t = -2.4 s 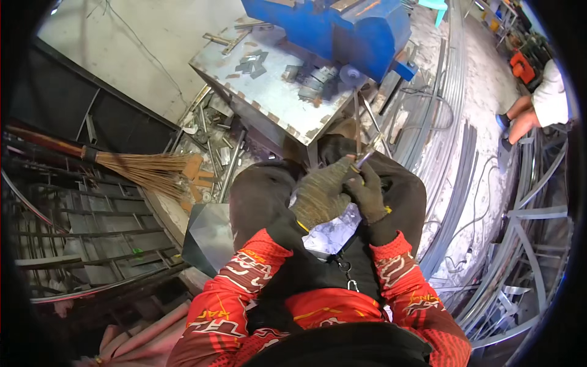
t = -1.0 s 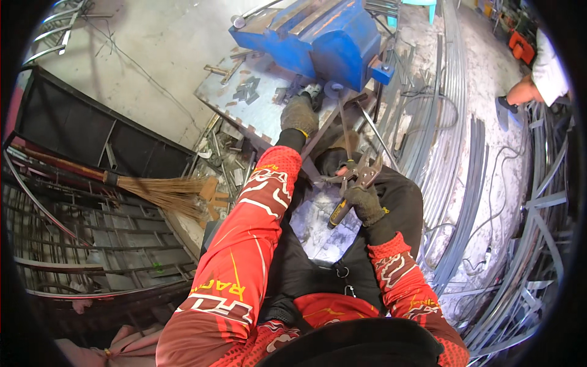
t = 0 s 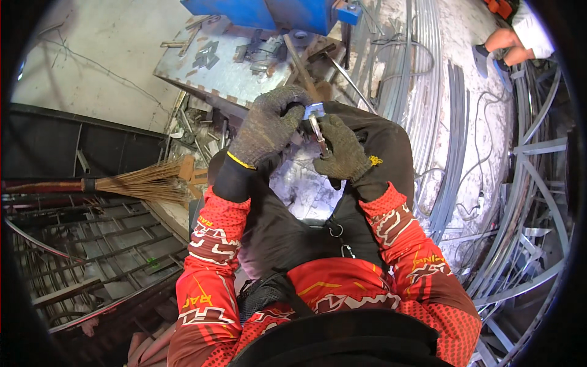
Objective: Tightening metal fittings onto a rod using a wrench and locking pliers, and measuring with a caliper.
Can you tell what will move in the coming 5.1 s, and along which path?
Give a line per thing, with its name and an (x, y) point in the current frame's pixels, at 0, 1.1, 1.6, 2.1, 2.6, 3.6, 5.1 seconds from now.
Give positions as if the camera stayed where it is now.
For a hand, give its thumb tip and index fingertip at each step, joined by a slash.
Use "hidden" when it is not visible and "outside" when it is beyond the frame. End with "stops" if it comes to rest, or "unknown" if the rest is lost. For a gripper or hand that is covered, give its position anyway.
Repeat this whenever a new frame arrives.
locking pliers: (321, 142) (322, 141) (323, 142) (319, 145) (322, 147) (314, 146) (244, 134)
long metal hand file: (306, 79) (306, 79) (306, 79) (306, 79) (306, 79) (306, 79) (278, 107)
small flat metal plate: (314, 111) (319, 111) (317, 113) (309, 118) (313, 118) (303, 117) (273, 109)
left hand: (300, 109)/(304, 102) (302, 115)/(307, 103) (303, 118)/(303, 104) (301, 127)/(302, 121) (305, 127)/(306, 127) (340, 196)/(327, 167) (229, 154)/(233, 139)
right hand: (316, 159)/(318, 129) (317, 159)/(319, 130) (317, 158)/(318, 129) (316, 162)/(315, 132) (315, 161)/(314, 129) (299, 163)/(302, 145) (312, 148)/(309, 120)

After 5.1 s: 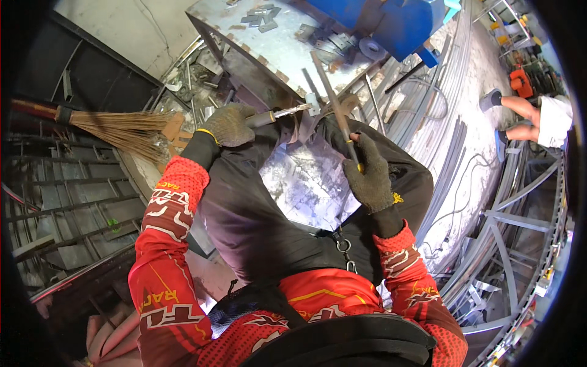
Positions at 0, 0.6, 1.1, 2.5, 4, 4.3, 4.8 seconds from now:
long metal hand file: (338, 110) (309, 93) (304, 94) (320, 128) (327, 105) (306, 97) (300, 99)
small flat metal plate: (313, 104) (312, 107) (311, 111) (309, 115) stops
right hand: (349, 162)/(357, 134) (324, 129)/(326, 107) (323, 126)/(326, 108) (340, 173)/(342, 149) (341, 147)/(346, 125) (326, 129)/(329, 111) (326, 128)/(326, 112)

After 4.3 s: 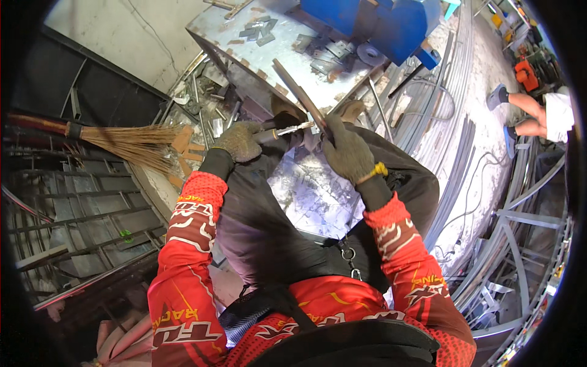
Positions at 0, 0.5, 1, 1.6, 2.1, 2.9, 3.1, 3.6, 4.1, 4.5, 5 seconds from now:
locking pliers: (275, 134) (275, 134) (274, 135) (276, 133) (276, 133) (277, 134) (280, 132) (279, 132) (278, 132) (279, 134) (303, 146)
long metal hand file: (309, 106) (305, 109) (315, 115) (315, 111) (317, 113) (316, 119) (326, 128) (331, 134) (332, 141) (327, 106) (360, 120)
small flat metal plate: (314, 125) (314, 126) (313, 127) (315, 126) (315, 125) (316, 128) (319, 127) (319, 127) (316, 125) (315, 122) (304, 106)
left hand: (257, 146)/(263, 134) (255, 145)/(265, 130) (257, 145)/(263, 132) (258, 144)/(264, 132) (257, 144)/(263, 131) (255, 145)/(262, 131) (260, 142)/(266, 130) (260, 143)/(263, 130) (256, 143)/(261, 130) (257, 150)/(262, 131) (316, 171)/(310, 170)
right hand: (327, 139)/(329, 121) (327, 138)/(326, 122) (334, 152)/(334, 133) (332, 145)/(336, 126) (334, 151)/(337, 129) (334, 156)/(337, 137) (348, 165)/(354, 146) (349, 174)/(354, 154) (347, 183)/(349, 163) (331, 143)/(338, 123) (357, 166)/(371, 141)

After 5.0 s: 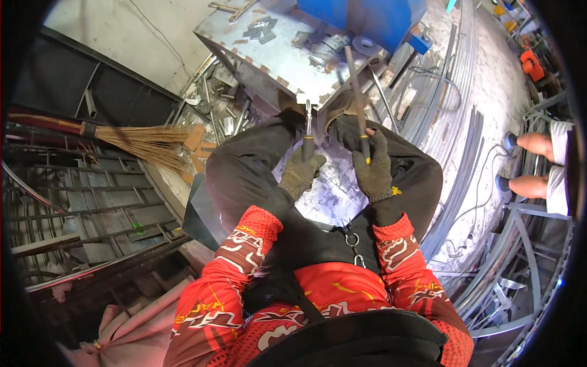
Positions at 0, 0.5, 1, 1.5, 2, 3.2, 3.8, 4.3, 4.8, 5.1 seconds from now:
locking pliers: (308, 137) (330, 141) (333, 138) (323, 139) (281, 124) (292, 135) (303, 142) (305, 143) (299, 138) (298, 139)
long metal hand file: (360, 108) (348, 112) (321, 100) (322, 117) (360, 116) (324, 114) (311, 96) (316, 93) (317, 95) (328, 120)
small flat metal plate: (307, 99) (314, 110) (320, 117) (309, 117) (299, 96) (305, 100) (308, 106) (312, 107) (305, 103) (304, 103)
left hand: (322, 161)/(315, 160) (349, 152)/(346, 149) (342, 146)/(349, 149) (324, 144)/(331, 148) (292, 145)/(287, 139) (300, 152)/(293, 139) (314, 162)/(303, 146) (311, 161)/(301, 147) (306, 158)/(298, 145) (303, 158)/(297, 148)
right hand: (359, 153)/(372, 128) (350, 155)/(362, 131) (328, 135)/(335, 123) (327, 166)/(334, 147) (361, 163)/(373, 141) (329, 157)/(337, 135) (322, 136)/(327, 119) (327, 134)/(331, 113) (332, 129)/(334, 112) (339, 162)/(345, 142)

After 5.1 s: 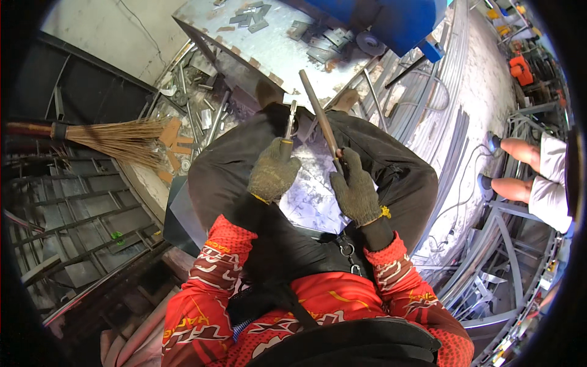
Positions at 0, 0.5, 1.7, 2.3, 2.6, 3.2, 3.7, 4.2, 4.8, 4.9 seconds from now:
long metal hand file: (324, 123) (314, 113) (315, 93) (311, 97) (317, 109) (313, 92) (309, 95) (315, 97) (322, 103) (315, 116)
right hand: (335, 169)/(341, 147) (324, 155)/(330, 134) (326, 134)/(331, 115) (323, 135)/(327, 116) (329, 150)/(334, 129) (324, 129)/(327, 108) (321, 134)/(324, 111) (322, 133)/(328, 117) (331, 149)/(338, 125) (325, 162)/(331, 139)

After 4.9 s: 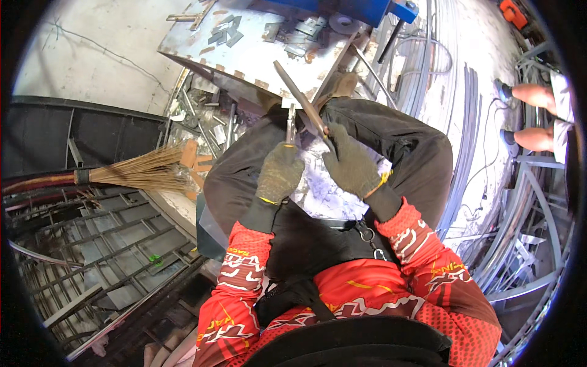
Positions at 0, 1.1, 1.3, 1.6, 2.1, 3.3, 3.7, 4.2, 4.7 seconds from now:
locking pliers: (290, 143) (320, 143) (310, 138) (316, 148) (325, 142) (333, 140) (321, 143) (308, 134) (305, 133)
long metal hand file: (309, 109) (312, 86) (332, 100) (334, 104) (350, 98) (355, 114) (385, 95) (320, 112) (388, 77)
small flat metal plate: (293, 103) (320, 100) (303, 91) (314, 96) (324, 81) (336, 86) (322, 88) (300, 96) (284, 96)
left hand: (301, 163)/(295, 153) (332, 168)/(321, 145) (328, 166)/(319, 145) (330, 171)/(316, 132) (349, 165)/(323, 112) (351, 166)/(328, 120) (325, 171)/(314, 118) (314, 169)/(312, 147) (320, 150)/(301, 117)
right hand: (330, 152)/(331, 128) (327, 132)/(329, 117) (338, 139)/(342, 121) (341, 149)/(345, 131) (360, 139)/(351, 117) (354, 176)/(355, 158) (372, 145)/(380, 122) (334, 147)/(335, 117) (350, 119)/(363, 93)

